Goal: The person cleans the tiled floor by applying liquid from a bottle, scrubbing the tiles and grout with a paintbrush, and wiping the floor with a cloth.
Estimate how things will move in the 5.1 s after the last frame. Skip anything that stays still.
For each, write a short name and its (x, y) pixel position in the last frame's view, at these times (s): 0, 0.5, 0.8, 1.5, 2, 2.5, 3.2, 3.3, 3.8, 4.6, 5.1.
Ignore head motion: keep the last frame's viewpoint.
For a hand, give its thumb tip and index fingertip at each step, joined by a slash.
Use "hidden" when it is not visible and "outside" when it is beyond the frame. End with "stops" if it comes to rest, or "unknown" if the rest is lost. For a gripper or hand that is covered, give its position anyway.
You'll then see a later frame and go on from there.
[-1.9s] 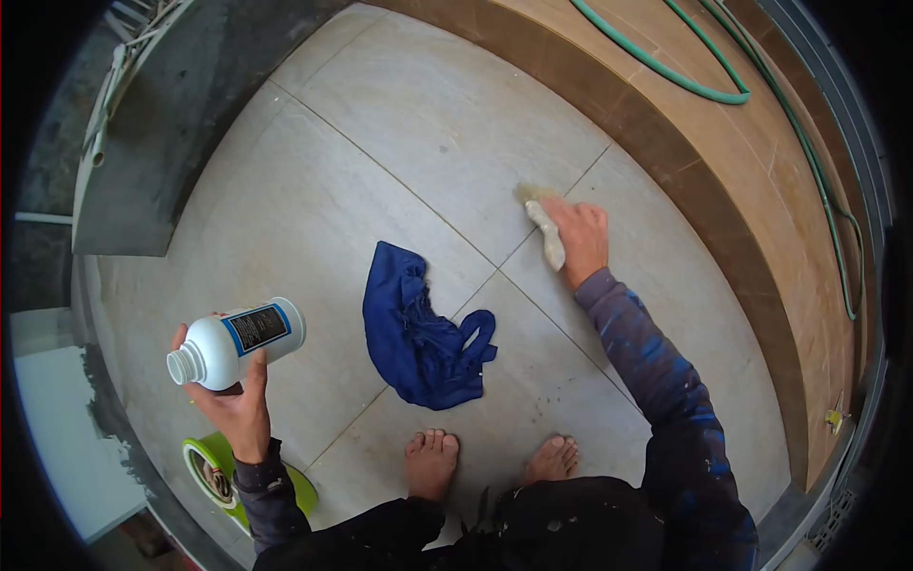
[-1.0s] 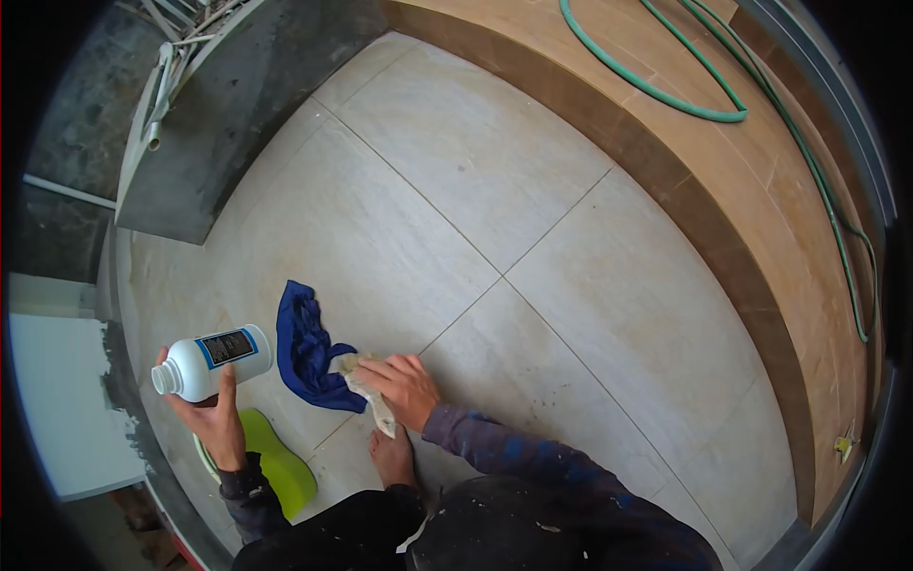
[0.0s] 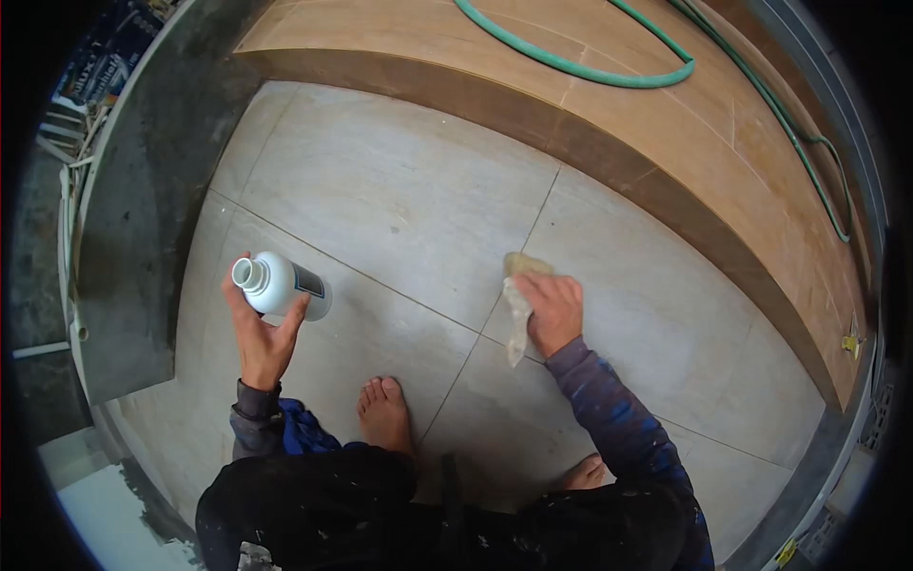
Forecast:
white plastic bottle with blue and black label: (282, 287) (328, 257) (327, 249) (335, 248) (249, 270) (225, 332) (217, 359) (220, 369) (209, 415) (195, 421) (203, 375)
paintbrush with pale handle: (519, 303) (573, 279) (568, 269) (564, 267) (377, 232) (352, 269) (278, 233) (287, 270) (239, 331) (241, 342) (241, 342)
dark blue cloth: (301, 430) (301, 430) (301, 430) (301, 430) (301, 430) (301, 430) (301, 430) (301, 430) (301, 430) (320, 452) (438, 219)
left hand: (298, 298)/(242, 255) (326, 286)/(327, 225) (327, 270)/(341, 214) (331, 265)/(354, 216) (264, 287)/(236, 232) (237, 339)/(203, 309) (228, 359)/(186, 356) (227, 366)/(190, 370) (214, 415)/(185, 427) (192, 418)/(170, 432) (203, 372)/(174, 382)
right hand: (534, 303)/(520, 279) (567, 284)/(573, 261) (562, 271)/(564, 248) (562, 274)/(559, 245) (391, 232)/(372, 221) (364, 265)/(344, 268) (290, 229)/(277, 228) (299, 266)/(286, 270) (244, 330)/(234, 327) (311, 461)/(308, 458) (555, 208)/(543, 195)

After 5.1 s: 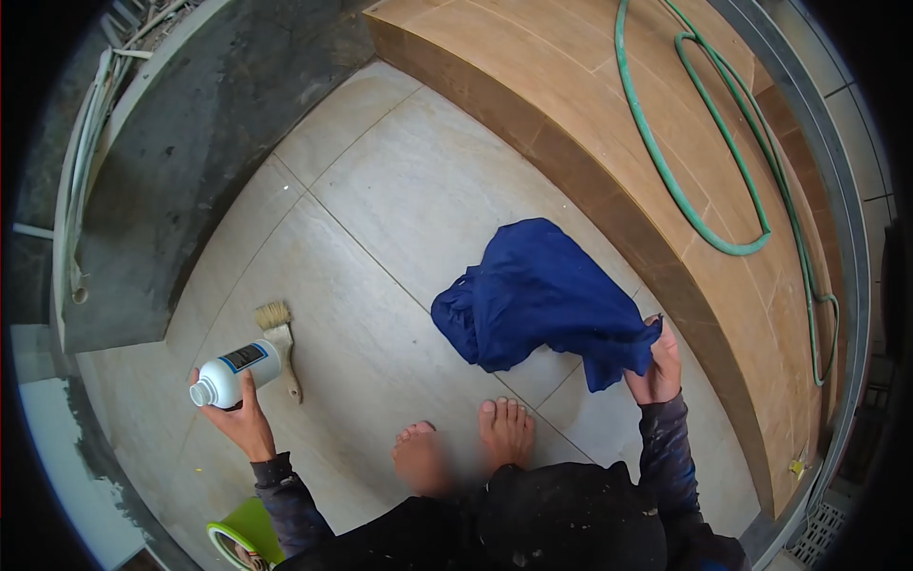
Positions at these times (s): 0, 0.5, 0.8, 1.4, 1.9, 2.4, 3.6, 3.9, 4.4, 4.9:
white plastic bottle with blue and black label: (237, 373) (245, 361) (245, 366) (244, 366) (250, 358) (252, 357) (205, 423) (362, 308) (550, 231) (544, 208)
paintbrush with pale handle: (281, 343) (281, 343) (281, 343) (281, 343) (281, 343) (281, 343) (257, 354) (308, 444) (587, 412) (601, 408)
dark blue cloth: (545, 303) (510, 229) (353, 134) (477, 336) (621, 426) (557, 290) (301, 210) stops
left hand: (241, 371)/(197, 369) (252, 364)/(204, 359) (251, 367)/(204, 360) (254, 372)/(202, 352) (265, 365)/(213, 342) (262, 362)/(212, 342) (212, 426)/(156, 395) (372, 328)/(370, 251) (536, 257)/(555, 212) (533, 231)/(553, 194)
right hand: (653, 340)/(643, 321) (486, 230)/(540, 187) (325, 141)/(350, 92) (496, 385)/(515, 341) (654, 462)/(705, 448) (537, 296)/(573, 237) (253, 394)/(242, 388) (328, 454)/(316, 434) (619, 409)/(611, 395) (622, 408)/(624, 395)

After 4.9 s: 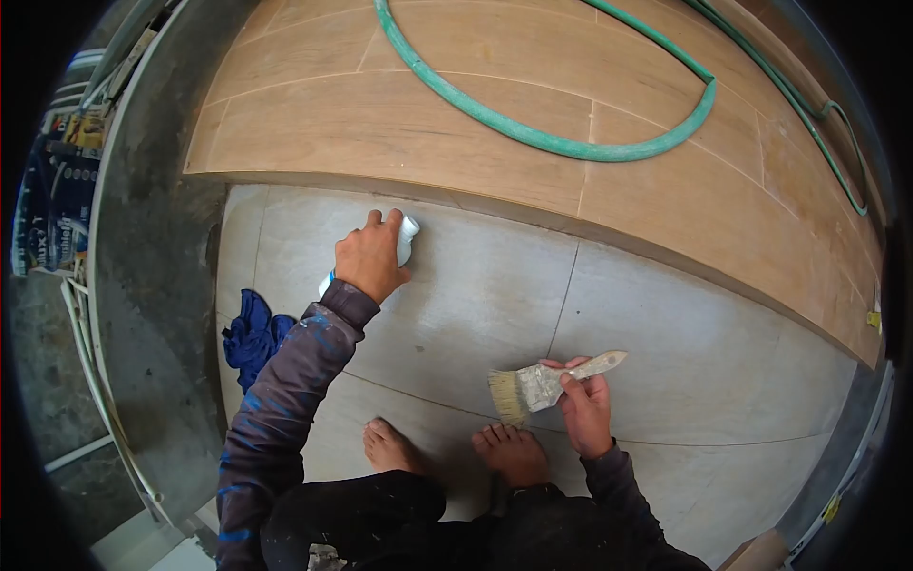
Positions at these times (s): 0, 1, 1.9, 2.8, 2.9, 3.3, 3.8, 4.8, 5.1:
white plastic bottle with blue and black label: (392, 246) (383, 248) (359, 235) (218, 359) (221, 354) (226, 365) (220, 394) (215, 413) (216, 417)
paintbrush with pale handle: (549, 383) (534, 359) (517, 293) (240, 218) (292, 222) (617, 283) (342, 227) (185, 222) (197, 218)
left hand: (396, 269)/(392, 228) (395, 269)/(396, 225) (365, 262)/(352, 223) (229, 358)/(195, 340) (229, 352)/(194, 335) (234, 364)/(199, 338) (223, 391)/(183, 369) (227, 414)/(193, 405) (231, 419)/(195, 411)
right hand: (567, 378)/(567, 363) (544, 365)/(545, 352) (534, 324)/(519, 289) (265, 228)/(259, 223) (335, 229)/(312, 215) (611, 295)/(614, 273) (359, 228)/(362, 217) (211, 208)/(209, 205) (214, 204)/(208, 204)

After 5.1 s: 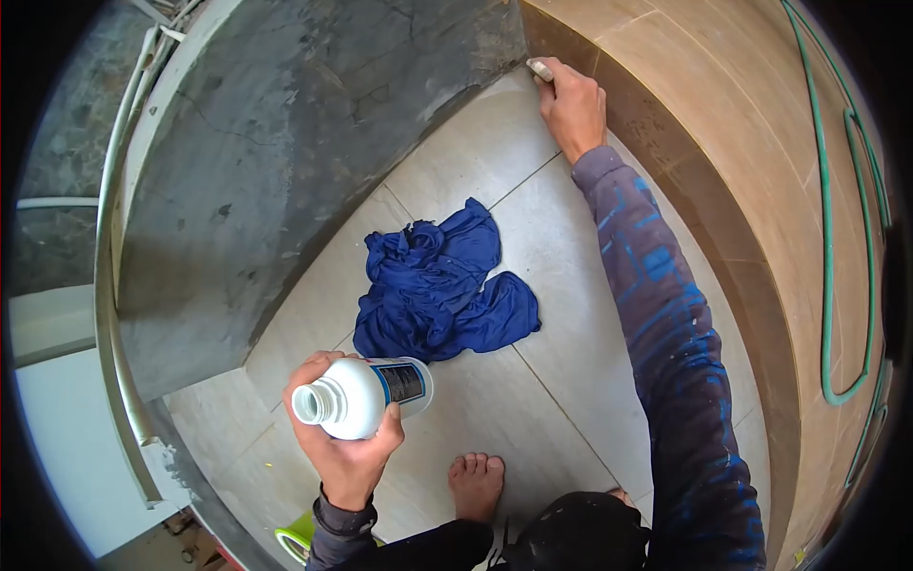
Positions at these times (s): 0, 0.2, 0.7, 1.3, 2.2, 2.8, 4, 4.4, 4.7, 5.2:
white plastic bottle with blue and black label: (362, 395) (352, 406) (335, 440) (355, 436) (408, 439) (430, 454) (379, 456) (379, 461) (378, 461) (390, 460)
paintbrush with pale handle: (541, 70) (452, 142) (466, 132) (554, 161) (633, 216) (737, 359) (474, 169) (493, 103) (505, 147) (485, 132)
left hand: (391, 409)/(318, 360) (386, 417)/(306, 370) (367, 452)/(291, 414) (385, 446)/(310, 406) (431, 449)/(362, 408) (454, 463)/(391, 428) (405, 469)/(337, 438) (406, 474)/(336, 445) (400, 472)/(331, 443) (415, 469)/(345, 435)
right hand: (544, 73)/(533, 63) (453, 152)/(441, 140) (476, 141)/(450, 132) (551, 160)/(548, 154) (640, 227)/(635, 216) (732, 365)/(738, 352) (493, 180)/(464, 183) (503, 111)/(489, 108) (508, 157)/(496, 156) (496, 133)/(497, 128)

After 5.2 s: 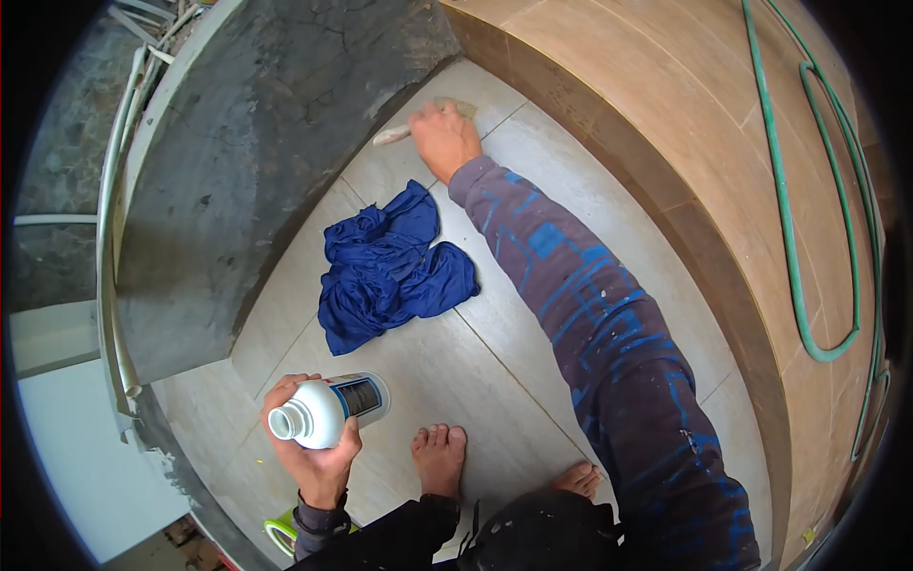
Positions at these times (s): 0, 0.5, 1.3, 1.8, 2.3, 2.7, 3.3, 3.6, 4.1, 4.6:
white plastic bottle with blue and black label: (328, 410) (322, 407) (355, 403) (388, 401) (419, 429) (400, 463) (399, 451) (398, 432) (398, 436) (401, 411)
paintbrush with pale handle: (422, 123) (457, 138) (513, 143) (706, 381) (724, 515) (550, 481) (541, 536) (518, 521) outside (509, 538)
left hand: (352, 421)/(288, 383) (343, 421)/(279, 387) (370, 418)/(310, 374) (392, 411)/(346, 366) (422, 436)/(375, 381) (401, 470)/(370, 425) (403, 458)/(380, 417) (400, 437)/(378, 392) (403, 442)/(385, 401) (403, 418)/(393, 371)
right hand: (431, 122)/(433, 118) (457, 148)/(463, 136) (519, 153)/(523, 142) (699, 389)/(717, 367) (714, 521)/(737, 510) (541, 494)/(549, 489) (539, 541)/(552, 539) (520, 524)/(531, 518) outside (523, 544)/(517, 531)

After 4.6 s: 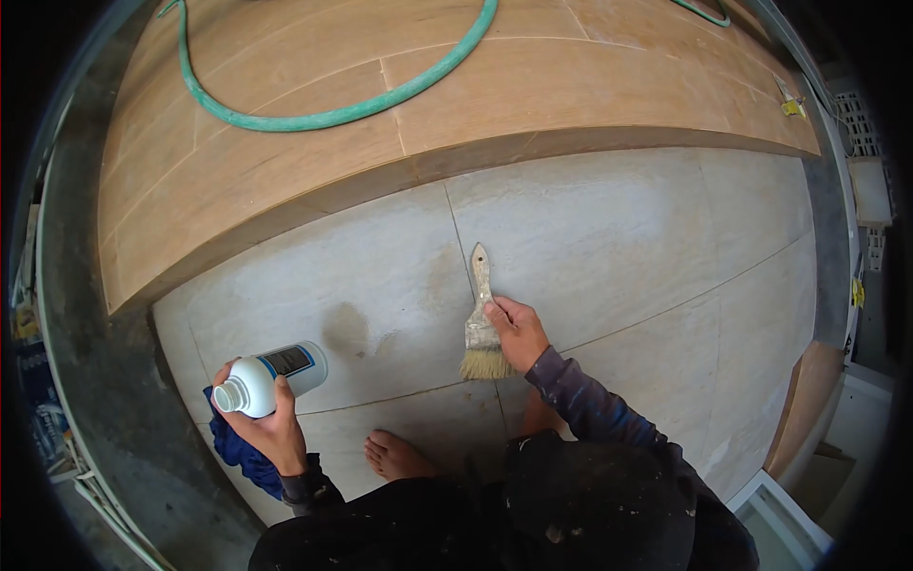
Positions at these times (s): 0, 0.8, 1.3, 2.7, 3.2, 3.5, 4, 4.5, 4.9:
paintbrush with pale handle: (484, 323) (488, 328) (491, 321) (540, 235) (494, 263) (485, 259) (417, 403) (382, 311) (416, 363)
left hand: (278, 382)/(231, 368) (273, 380)/(225, 369) (272, 381)/(223, 370) (279, 378)/(231, 368) (283, 377)/(233, 364) (283, 376)/(232, 363) (273, 378)/(223, 382) stops
right hand: (486, 308)/(480, 316) (490, 304)/(482, 306) (494, 299)/(487, 301) (530, 247)/(531, 218) (504, 279)/(494, 244) (496, 268)/(485, 233) (423, 394)/(400, 382) (388, 305)/(370, 291) (418, 353)/(397, 346)

